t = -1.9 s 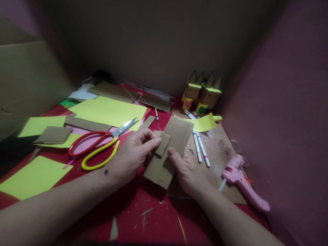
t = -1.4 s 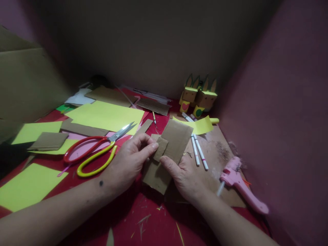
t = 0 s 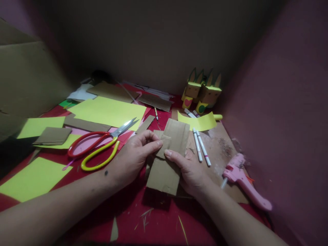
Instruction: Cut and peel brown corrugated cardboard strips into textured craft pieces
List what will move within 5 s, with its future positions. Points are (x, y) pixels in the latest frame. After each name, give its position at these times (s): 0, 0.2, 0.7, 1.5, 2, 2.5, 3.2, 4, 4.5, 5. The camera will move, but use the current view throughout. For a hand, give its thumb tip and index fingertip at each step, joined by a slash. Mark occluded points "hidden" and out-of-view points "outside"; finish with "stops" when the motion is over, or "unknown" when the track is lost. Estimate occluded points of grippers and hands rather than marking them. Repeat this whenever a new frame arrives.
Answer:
large brown cardboard strip: (169, 156) (168, 157) (171, 155) (170, 157) (169, 157) (169, 158) (169, 158) (167, 163) stops
small brown cardboard rectangle: (163, 147) (163, 147) (165, 149) (164, 148) (163, 149) (162, 150) (163, 150) (158, 158) stops
left hand: (165, 141)/(159, 144) (166, 142)/(160, 142) (164, 144)/(159, 142) (164, 143)/(158, 145) (166, 142)/(156, 151) (166, 145)/(157, 151) (166, 144)/(156, 151) (161, 156)/(163, 151) stops
right hand: (165, 151)/(159, 142) (165, 152)/(159, 145) (165, 154)/(159, 146) (166, 152)/(159, 144) (165, 154)/(159, 144) (166, 153)/(159, 142) (165, 155)/(158, 144) (160, 161)/(152, 151) (160, 159)/(152, 154) (162, 154)/(152, 155)

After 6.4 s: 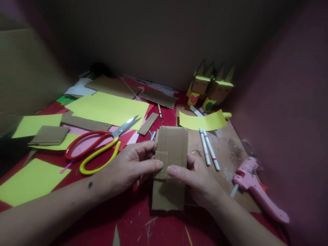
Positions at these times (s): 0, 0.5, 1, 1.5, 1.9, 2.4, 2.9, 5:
large brown cardboard strip: (171, 167) (173, 180) (176, 183) (178, 183) (179, 180) (181, 176) (184, 170) (181, 171)
small brown cardboard rectangle: (161, 165) (163, 171) (166, 172) (168, 172) (170, 169) (171, 166) (175, 160) (172, 162)
left hand: (167, 164)/(173, 151) (167, 169)/(167, 161) (169, 171)/(172, 165) (172, 175)/(164, 181) (130, 139)/(125, 137) (113, 141)/(113, 139) (142, 157)/(136, 162) unknown
right hand: (167, 169)/(159, 157) (164, 173)/(158, 157) (166, 174)/(157, 154) (170, 177)/(162, 162) (170, 170)/(169, 159) (173, 167)/(168, 155) (176, 163)/(172, 146) (173, 163)/(171, 153)

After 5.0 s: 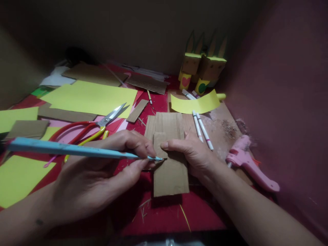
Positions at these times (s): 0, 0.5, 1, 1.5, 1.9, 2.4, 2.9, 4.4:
large brown cardboard strip: (170, 154) (172, 153) (169, 155) (165, 154) (175, 140) (175, 140) stops
small brown cardboard rectangle: (160, 146) (163, 143) (159, 149) (150, 148) (148, 168) (156, 162) stops
light blue pencil: hidden hidden (145, 138) (139, 132) (139, 139) (144, 145) (145, 147) (146, 147)
right hand: (160, 146)/(159, 137) (162, 144)/(162, 134) (159, 148)/(156, 136) (159, 146)/(153, 132) (168, 133)/(166, 115) (167, 133)/(166, 116) (167, 135)/(166, 122) (166, 136)/(163, 120)

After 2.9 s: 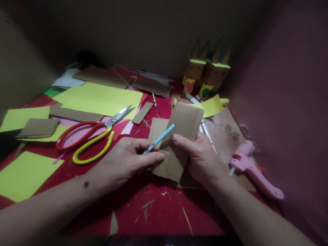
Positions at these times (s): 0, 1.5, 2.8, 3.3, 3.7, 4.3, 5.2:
large brown cardboard strip: (179, 141) (178, 143) (174, 142) (175, 141) (175, 142) (173, 142) (173, 143)
light blue pencil: (151, 148) (152, 148) (146, 144) (149, 148) (147, 148) (145, 146) (145, 145)
left hand: (166, 155)/(162, 162) (166, 156)/(161, 162) (162, 158)/(157, 156) (163, 162)/(162, 157) (163, 163)/(162, 156) (162, 160)/(154, 156) (162, 161)/(156, 158)
right hand: (172, 137)/(171, 124) (171, 138)/(169, 122) (160, 158)/(159, 135) (158, 159)/(160, 132) (157, 159)/(158, 135) (158, 160)/(155, 138) (157, 160)/(153, 138)

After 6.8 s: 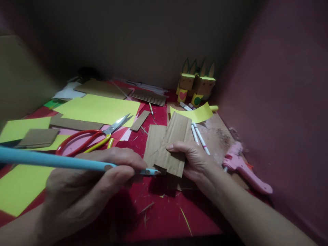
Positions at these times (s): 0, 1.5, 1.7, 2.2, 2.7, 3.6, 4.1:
large brown cardboard strip: (175, 145) (175, 144) (176, 144) (176, 145) (178, 140) (178, 134) (179, 135)
light blue pencil: (74, 163) hidden (92, 168) (95, 183) (129, 137) (138, 150) hidden
right hand: (167, 150)/(166, 138) (167, 149)/(168, 141) (167, 149)/(169, 141) (167, 150)/(170, 141) (168, 146)/(169, 133) (174, 130)/(172, 128) (161, 158)/(157, 149)

